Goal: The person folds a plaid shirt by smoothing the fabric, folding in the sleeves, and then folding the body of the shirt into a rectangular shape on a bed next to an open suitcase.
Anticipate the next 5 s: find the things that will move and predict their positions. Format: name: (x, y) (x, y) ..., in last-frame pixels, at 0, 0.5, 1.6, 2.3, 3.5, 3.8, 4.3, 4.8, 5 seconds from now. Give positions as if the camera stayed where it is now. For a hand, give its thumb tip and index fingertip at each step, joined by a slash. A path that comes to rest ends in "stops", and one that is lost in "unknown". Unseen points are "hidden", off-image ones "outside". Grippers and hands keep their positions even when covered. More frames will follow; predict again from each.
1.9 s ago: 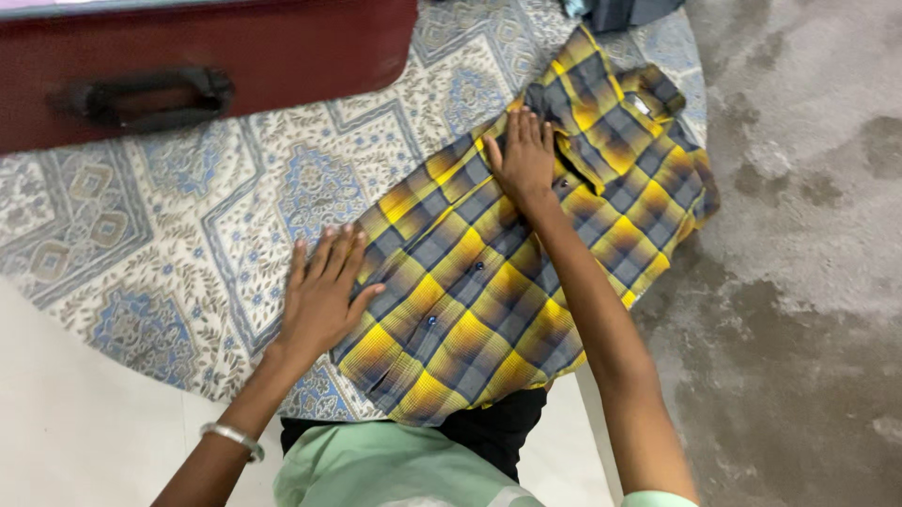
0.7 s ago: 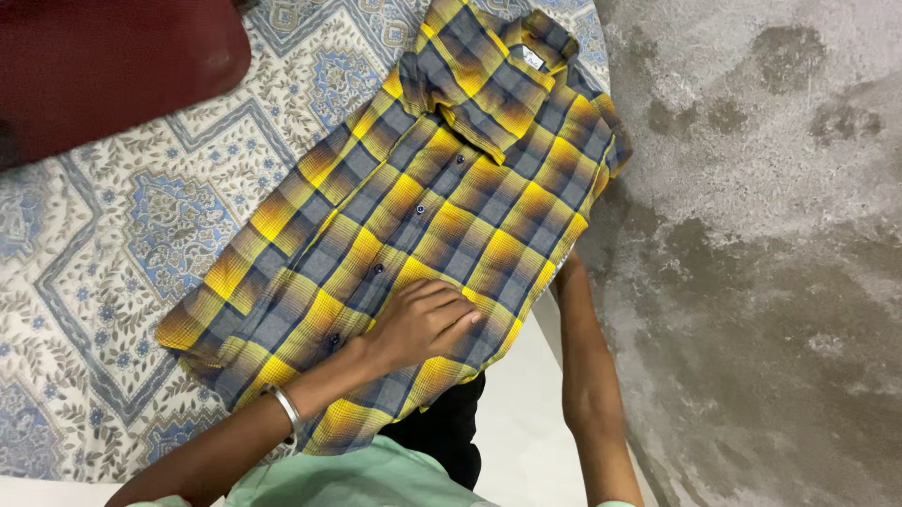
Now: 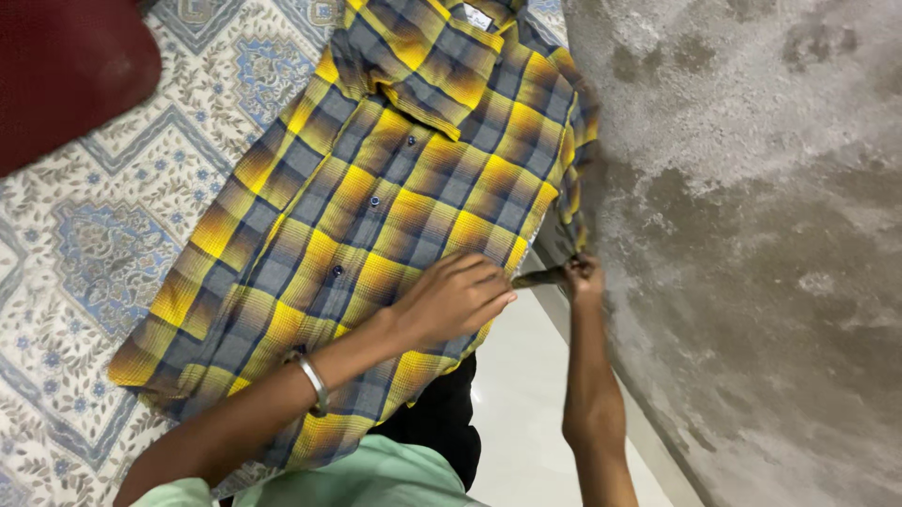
yellow and gray plaid shirt: (364, 228) (352, 231) (389, 246) (381, 235) (380, 237) (373, 237) (371, 231) (367, 236) (368, 241)
left hand: (506, 300)/(501, 293) (533, 304)/(529, 291) (621, 299)/(621, 278) (605, 302)/(598, 298) (580, 310)/(586, 302) (575, 311)/(574, 309) (569, 317)/(570, 315) (562, 326)/(569, 314) (564, 325)/(571, 313)
right hand: (576, 244)/(578, 243) (650, 333)/(646, 320) (656, 289)/(641, 278) (580, 263)/(590, 259) (601, 272)/(624, 250) (571, 230)/(572, 217) (598, 215)/(594, 210) (597, 280)/(564, 291) (590, 279)/(585, 271)

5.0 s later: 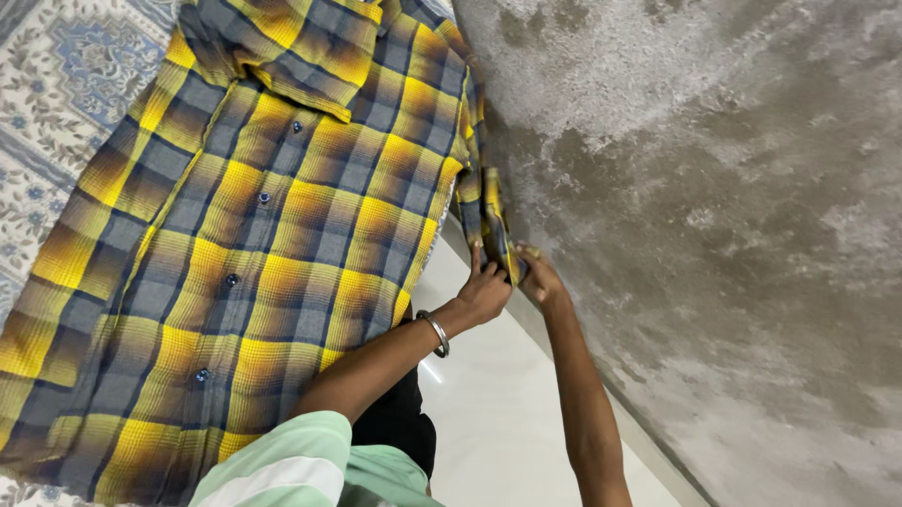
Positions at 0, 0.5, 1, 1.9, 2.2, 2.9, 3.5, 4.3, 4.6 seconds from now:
yellow and gray plaid shirt: (257, 231) (253, 234) (258, 231) (268, 229) (291, 233) (287, 225) (282, 225) (286, 235) (283, 233)
left hand: (498, 294)/(504, 281) (551, 183)/(542, 163) (519, 177)/(523, 158) (574, 110)/(577, 113) (439, 16)/(443, 11) (312, 48)/(312, 23) (405, 103)/(403, 56) (460, 174)/(464, 171) (427, 111)/(416, 93)
right hand: (518, 246)/(513, 240) (568, 252)/(592, 233) (578, 250)/(585, 246) (644, 128)/(618, 115) (545, 127)/(534, 120) (475, 121)/(484, 115) (474, 117)/(475, 112) (511, 78)/(512, 86) (499, 84)/(494, 102)

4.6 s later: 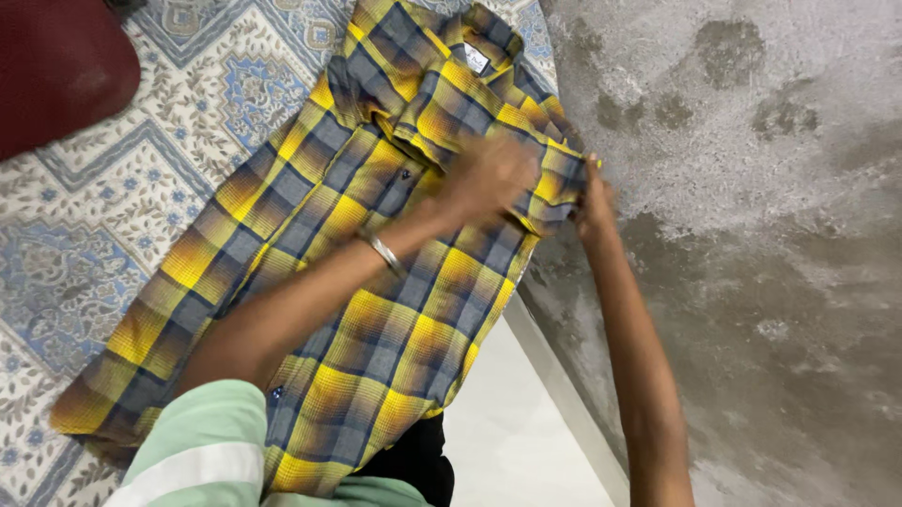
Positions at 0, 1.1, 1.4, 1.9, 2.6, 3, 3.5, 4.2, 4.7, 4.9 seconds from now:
yellow and gray plaid shirt: (352, 259) (360, 251) (357, 253) (366, 254) (367, 240) (370, 225) (387, 159) (350, 240) stops
left hand: (530, 180)/(522, 159) (525, 188)/(531, 149) (548, 159)/(537, 147) (493, 134)/(483, 126) (516, 165)/(511, 149) (498, 194)/(504, 149) (495, 205)/(499, 150) (491, 202)/(494, 154) (489, 194)/(492, 148) (488, 194)/(492, 146)
right hand: (590, 156)/(579, 170) (576, 151)/(577, 149) (569, 128)/(556, 123) (500, 183)/(509, 159) (517, 169)/(532, 135) (508, 116)/(526, 90) (514, 131)/(539, 106) (510, 140)/(532, 114) stops

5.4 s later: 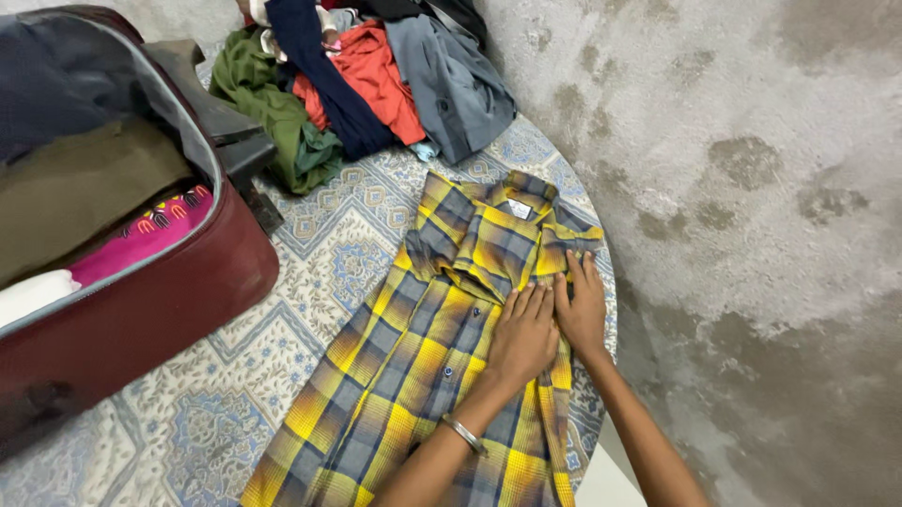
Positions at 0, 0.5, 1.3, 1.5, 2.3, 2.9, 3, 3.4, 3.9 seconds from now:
yellow and gray plaid shirt: (440, 387) (440, 401) (442, 395) (441, 395) (434, 409) stops
left hand: (554, 328)/(548, 290) (554, 328)/(548, 293) (560, 334)/(553, 316) (571, 375)/(534, 323) (540, 430)/(543, 436) (551, 495)/(539, 468) (543, 501)/(529, 469) outside/(473, 473) outside
right hand: (559, 278)/(572, 254) (560, 281)/(573, 257) (558, 280)/(573, 257) (559, 281)/(574, 257) (531, 316)/(510, 299) (533, 325)/(522, 313) (533, 325)/(522, 312) (527, 316)/(527, 311) (517, 296)/(536, 273)

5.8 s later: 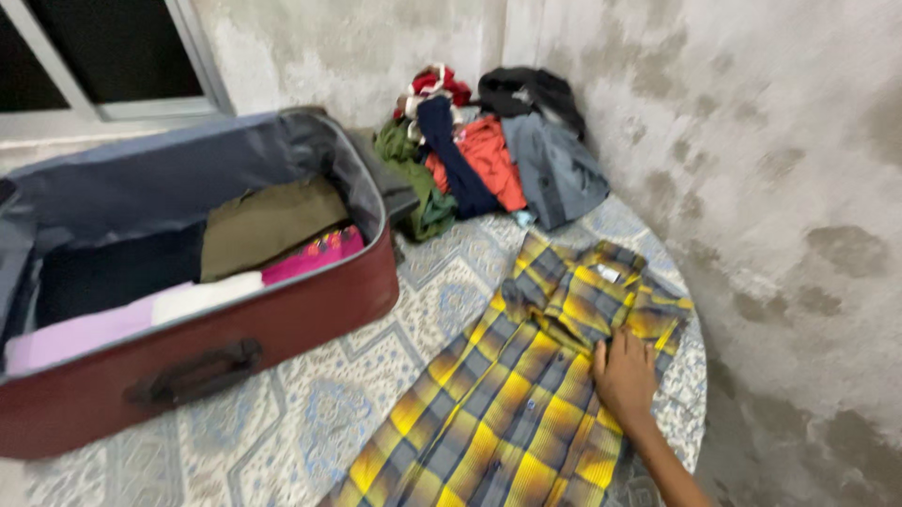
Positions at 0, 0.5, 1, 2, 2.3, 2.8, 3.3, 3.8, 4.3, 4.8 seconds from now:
yellow and gray plaid shirt: (524, 406) (518, 425) (529, 426) stops
right hand: (600, 344)/(616, 328) (607, 334)/(635, 317) (629, 324)/(650, 315) (612, 340)/(639, 323) (612, 339)/(636, 323) (623, 330)/(634, 322) (663, 331)/(687, 320) (657, 327)/(688, 317) (631, 355)/(673, 340) (553, 457)/(604, 429)

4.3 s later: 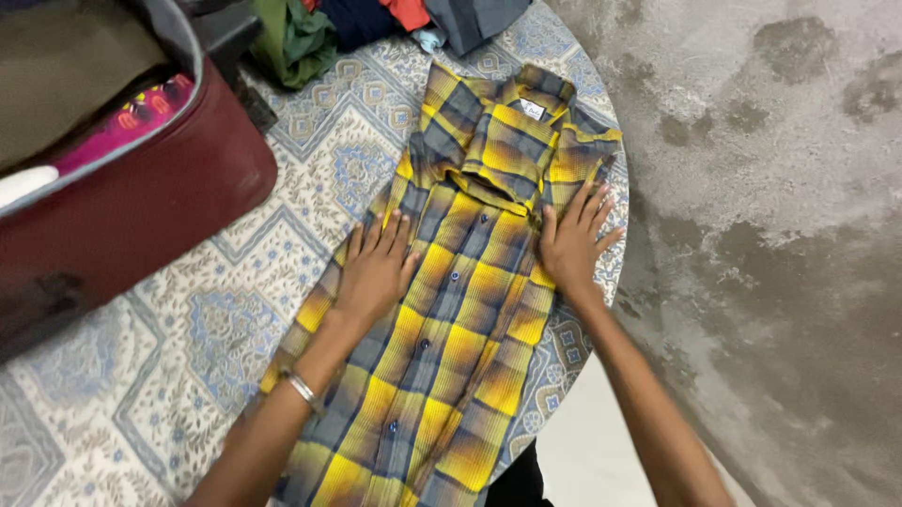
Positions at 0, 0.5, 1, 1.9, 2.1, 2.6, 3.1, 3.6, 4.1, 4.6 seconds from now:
yellow and gray plaid shirt: (444, 299) (444, 299) (444, 299) (444, 299) (451, 302) (460, 273) (453, 281) (451, 279) (458, 271) (461, 277)
left hand: (416, 256)/(403, 217) (407, 313)/(384, 268) outside/(449, 445) (217, 475)/(266, 434) (242, 479)/(272, 440) (287, 328)/(296, 324) (289, 405)/(284, 356) (287, 426)/(299, 373) (307, 351)/(294, 360) (302, 442)/(320, 349)
right hand: (549, 208)/(591, 185) (471, 333)/(521, 294) (468, 368)/(484, 332) outside/(451, 476) outside/(458, 463) (519, 420)/(517, 394) (484, 417)/(509, 370) (473, 411)/(501, 362) (461, 408)/(498, 353) (467, 400)/(498, 351)

